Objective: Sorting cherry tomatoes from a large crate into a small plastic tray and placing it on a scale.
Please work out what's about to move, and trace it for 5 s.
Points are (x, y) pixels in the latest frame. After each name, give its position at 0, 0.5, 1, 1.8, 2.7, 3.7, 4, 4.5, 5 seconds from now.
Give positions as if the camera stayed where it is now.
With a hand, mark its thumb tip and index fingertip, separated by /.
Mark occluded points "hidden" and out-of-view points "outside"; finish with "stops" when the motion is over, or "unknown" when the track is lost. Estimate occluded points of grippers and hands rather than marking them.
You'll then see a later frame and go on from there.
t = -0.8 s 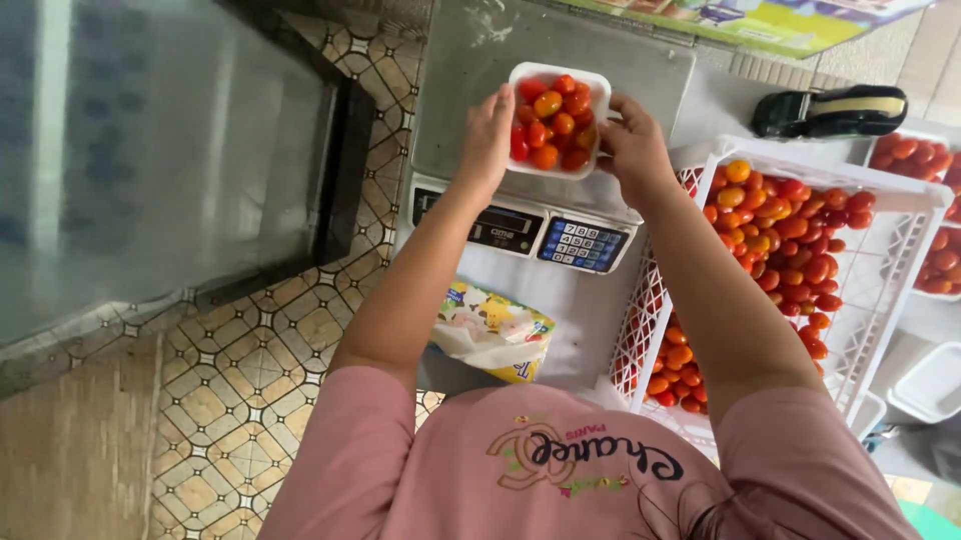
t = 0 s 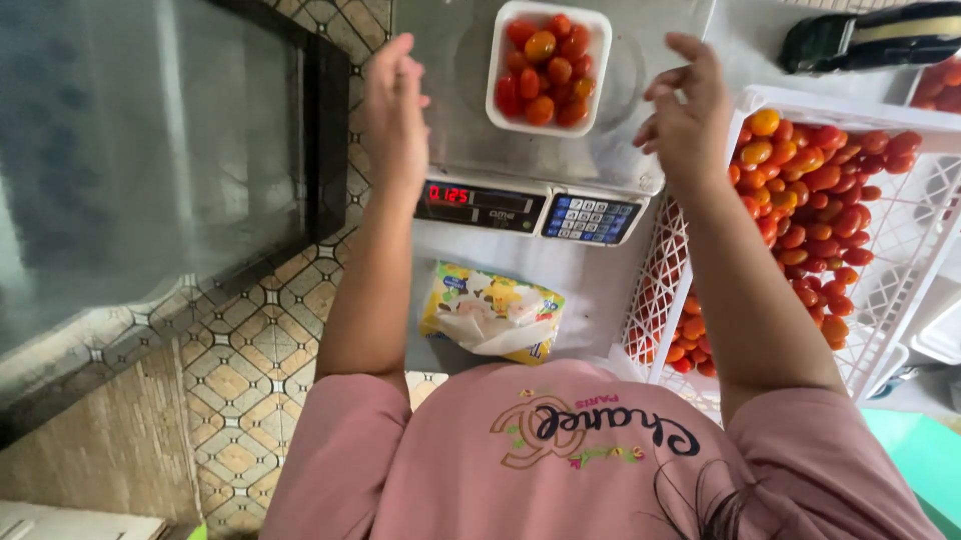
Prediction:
left hand: (404, 67)/(406, 39) (285, 245)/(293, 227) (429, 270)/(426, 255) (785, 429)/(787, 420) outside/(958, 439) (745, 413)/(738, 380) (750, 414)/(751, 385) (759, 421)/(754, 390) (768, 423)/(765, 392)
right hand: (666, 94)/(671, 43) (822, 240)/(858, 204) (947, 351)/outside (802, 279)/(782, 271) outside (800, 312)/(796, 292) (848, 349)/(826, 334) (821, 286)/(806, 269) (835, 270)/(821, 258)

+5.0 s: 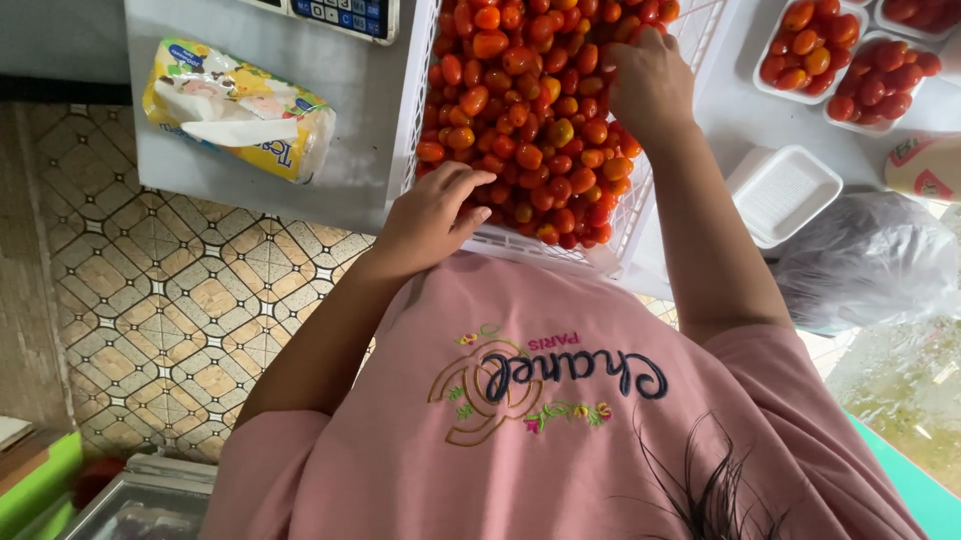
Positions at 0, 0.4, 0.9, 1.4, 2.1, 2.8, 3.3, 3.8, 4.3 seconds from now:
round orange cherry tomato: hidden hidden hidden hidden (585, 138) (481, 166) (476, 189) (522, 183) (525, 198)
oval red-orange cherry tomato: hidden hidden hidden hidden hidden hidden hidden (594, 155) (588, 182)
left hand: (486, 210)/(490, 177) (475, 211)/(479, 178) (476, 148)/(484, 116) (467, 164)/(474, 138) (522, 187)/(529, 162) (473, 189)/(488, 141) (468, 195)/(483, 168) (518, 192)/(526, 163) (541, 219)/(535, 180)
right hand: (618, 84)/(608, 70) (561, 85)/(552, 77) (493, 201)/(474, 171) (576, 99)/(586, 101) (587, 156)/(596, 121) (647, 141)/(642, 126) (564, 127)/(568, 125) (600, 170)/(609, 140) (593, 185)/(594, 177)

